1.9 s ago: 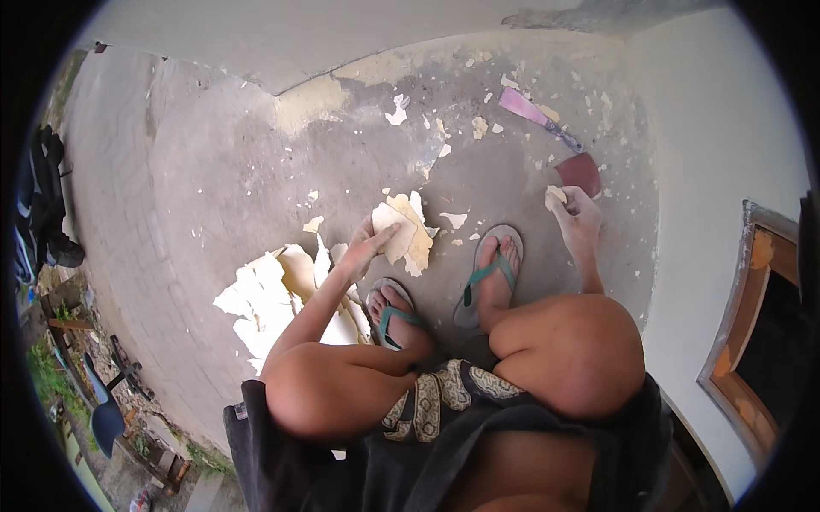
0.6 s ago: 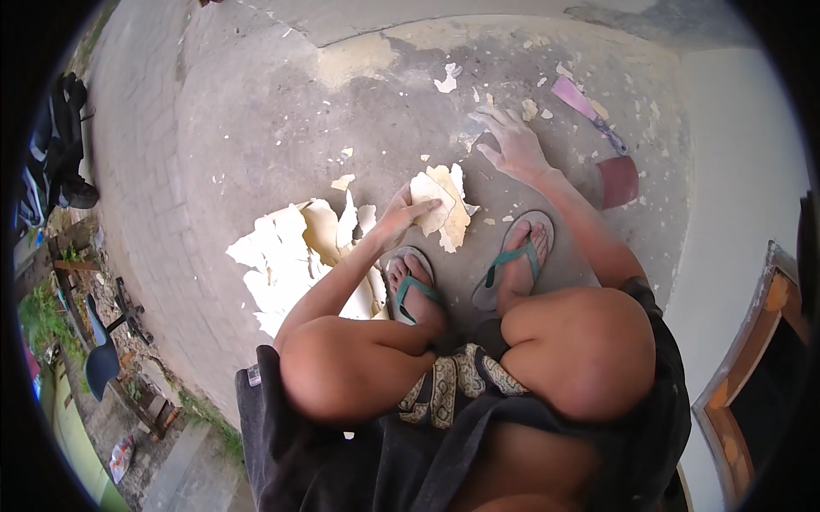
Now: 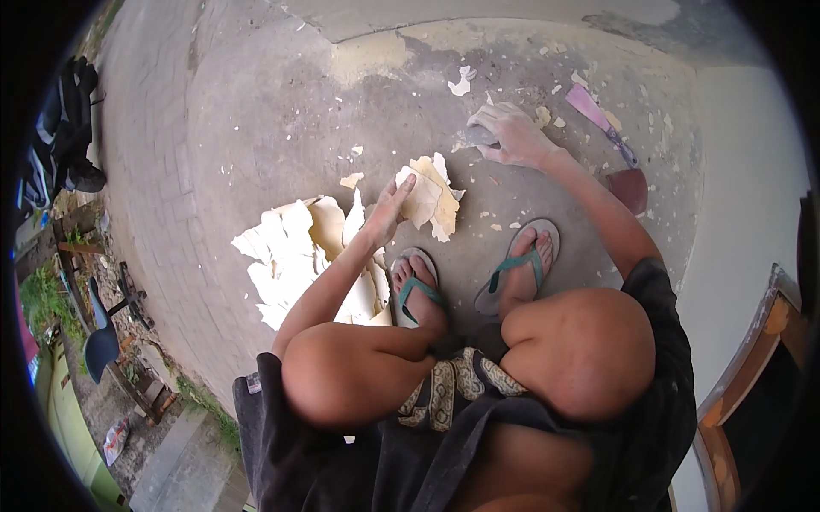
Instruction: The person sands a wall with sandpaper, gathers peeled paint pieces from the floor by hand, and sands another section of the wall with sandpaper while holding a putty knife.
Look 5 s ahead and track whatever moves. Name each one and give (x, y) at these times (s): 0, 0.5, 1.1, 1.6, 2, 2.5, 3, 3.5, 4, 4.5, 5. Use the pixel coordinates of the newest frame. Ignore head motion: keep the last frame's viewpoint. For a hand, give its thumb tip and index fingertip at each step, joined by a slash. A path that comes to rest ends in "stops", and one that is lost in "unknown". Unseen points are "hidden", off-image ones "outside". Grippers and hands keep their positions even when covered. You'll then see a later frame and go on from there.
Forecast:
stack of cream paint flakes: (430, 196) (422, 204) (425, 209) (433, 222) (381, 205) (317, 283) hidden hidden hidden hidden hidden
jagged white paint flake: (461, 82) (461, 82) (411, 173) hidden hidden hidden hidden hidden hidden hidden hidden
grey-backed paint flake: (480, 134) (428, 191) (420, 196) (433, 215) (379, 194) hidden hidden hidden hidden hidden hidden
long white paint strip: hidden hidden hidden hidden hidden (373, 234) (388, 237) (412, 222) (313, 274) hidden hidden
small cream paint chip: (542, 116) (542, 116) (542, 116) (542, 116) (542, 116) (542, 116) (542, 116) (542, 116) (544, 115) (543, 114) (453, 174)
left hand: (416, 179)/(415, 174) (414, 198)/(411, 184) (404, 185)/(407, 180) (408, 198)/(423, 203) (351, 193)/(367, 189) (315, 285)/(296, 280) (309, 269)/(292, 263) (408, 232)/(403, 223) (315, 290)/(315, 287) (341, 225)/(339, 206) (473, 135)/(487, 158)
right hand: (483, 152)/(473, 130) (469, 90)/(448, 75) (438, 161)/(428, 140) (493, 138)/(491, 130) (436, 168)/(432, 156) (380, 229)/(364, 218) (399, 222)/(394, 215) (413, 211)/(415, 206) (531, 119)/(538, 106) (542, 117)/(546, 110) (567, 134)/(575, 115)

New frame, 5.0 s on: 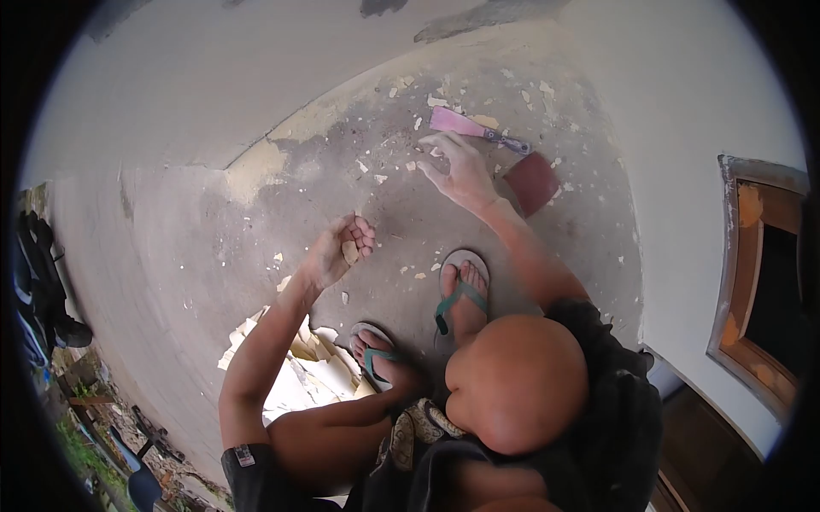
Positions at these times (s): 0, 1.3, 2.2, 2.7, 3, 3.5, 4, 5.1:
pink putty knife: (480, 131) (520, 65) (527, 61) (505, 48) (504, 47) (549, 51) (552, 81) (539, 137)
left hand: (348, 213)/(368, 227) (197, 286)/(207, 277) (188, 294)/(198, 281) (182, 305)/(193, 297) (179, 320)/(187, 308) (173, 329)/(182, 320) (176, 321)/(183, 310) (179, 319)/(186, 308)
right hand: (426, 169)/(427, 147) (534, 82)/(534, 61) (522, 78)/(527, 64) (507, 57)/(514, 59) (509, 51)/(513, 52) (548, 62)/(551, 60) (561, 101)/(563, 88) (551, 157)/(549, 135)

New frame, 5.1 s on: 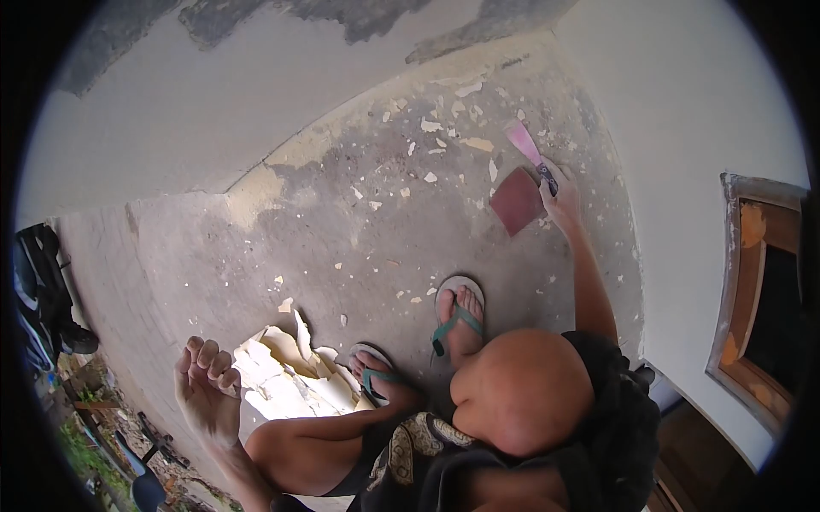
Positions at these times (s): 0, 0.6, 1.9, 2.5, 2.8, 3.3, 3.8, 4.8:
pink putty knife: (536, 159) (568, 170) (576, 194) (540, 194) (539, 203) (491, 153) (509, 184) (505, 189)
left hand: (184, 352)/(190, 344) (183, 353)/(189, 349) (180, 354)/(185, 347) (182, 354)/(186, 346) (180, 365)/(184, 358) (186, 345)/(194, 336) (191, 329)/(201, 325) (190, 329)/(199, 321)
right hand: (547, 180)/(545, 157) (573, 191)/(577, 169) (579, 225)/(581, 202) (557, 220)/(550, 199) (550, 233)/(546, 210) (509, 186)/(502, 162) (523, 216)/(518, 193) (516, 221)/(512, 196)

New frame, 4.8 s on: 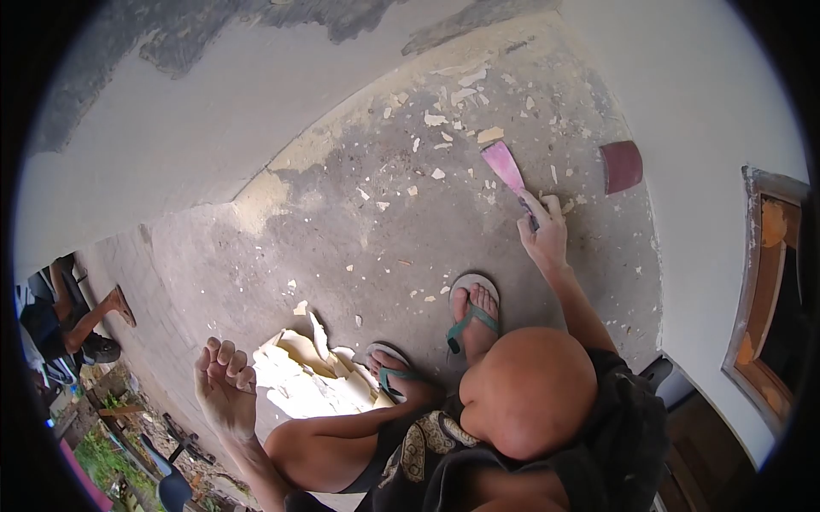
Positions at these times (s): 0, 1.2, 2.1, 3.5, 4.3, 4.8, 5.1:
pink putty knife: (516, 184) (536, 102) (566, 89) stops
bunch of thin paint scraps: hidden hidden (453, 90) (455, 102) (477, 127) (466, 122) (461, 121)
left hand: (203, 351)/(211, 343) (227, 348)/(239, 342) (240, 347)/(249, 340) unknown
right hand: (528, 217)/(524, 192) (547, 129)/(547, 105) (463, 79)/(468, 61) (463, 108)/(467, 94) (486, 140)/(484, 124) (470, 126)/(467, 101) (469, 122)/(467, 106)

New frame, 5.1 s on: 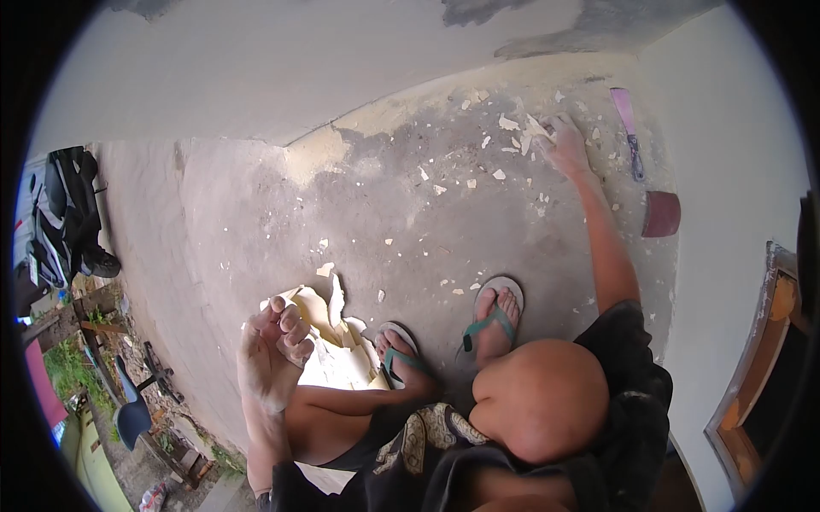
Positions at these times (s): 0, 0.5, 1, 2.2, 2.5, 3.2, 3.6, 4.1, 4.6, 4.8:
bunch of thin paint scraps: (532, 132) (492, 157) (448, 232) (463, 201) (461, 198) (447, 229) (459, 237) (329, 267) (306, 298) (333, 277)
small pale paint fragment: hidden hidden (481, 96) (477, 99) (483, 97) (459, 202) hidden hidden hidden hidden
left hand: (265, 309)/(277, 304) (354, 216)/(387, 218) (426, 199)/(445, 210) (466, 206)/(468, 188) (466, 205)/(464, 191) (453, 212)/(457, 202) (437, 197)/(465, 204) (331, 227)/(341, 249) (303, 264)/(313, 281) (335, 241)/(344, 259)
right hand: (539, 135)/(541, 120) (493, 168)/(497, 162) (526, 143)/(532, 133) (477, 102)/(476, 89) (481, 102)/(480, 93) (460, 203)/(460, 197) (479, 208)/(478, 198) (561, 100)/(568, 95) (582, 113)/(587, 103) (585, 110)/(590, 105)

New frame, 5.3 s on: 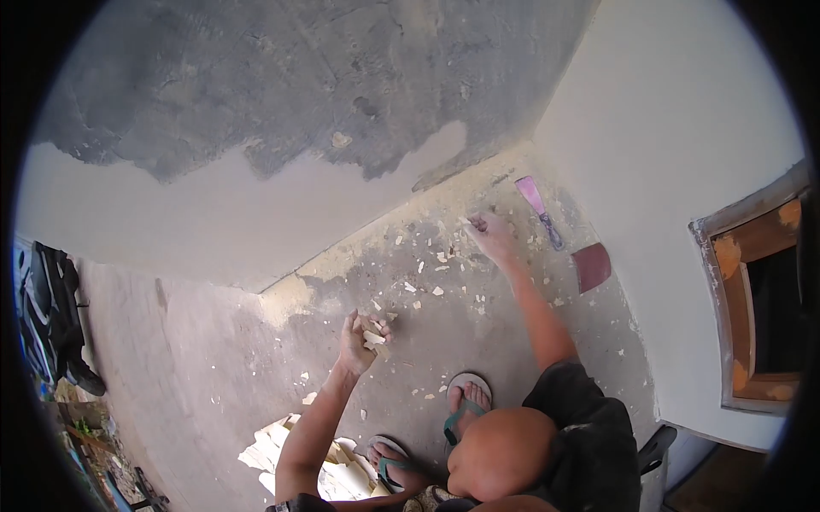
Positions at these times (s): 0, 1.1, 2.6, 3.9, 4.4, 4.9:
pink putty knife: (541, 211) (541, 211) (509, 249) (312, 311) (304, 338) (297, 318)
dark red sandpaper sheet: (591, 266) (591, 266) (591, 266) (591, 266) (586, 273) (555, 233)
left hand: (353, 311)/(375, 318) (305, 484)/(306, 484) (208, 268)/(199, 228) (295, 307)/(309, 305) (292, 332)/(302, 331) (280, 311)/(290, 309)
right hand: (464, 229)/(467, 227) (421, 348)/(422, 347) (516, 270)/(524, 245) (473, 245)/(482, 219) (568, 271)/(598, 243) (564, 219)/(559, 208)

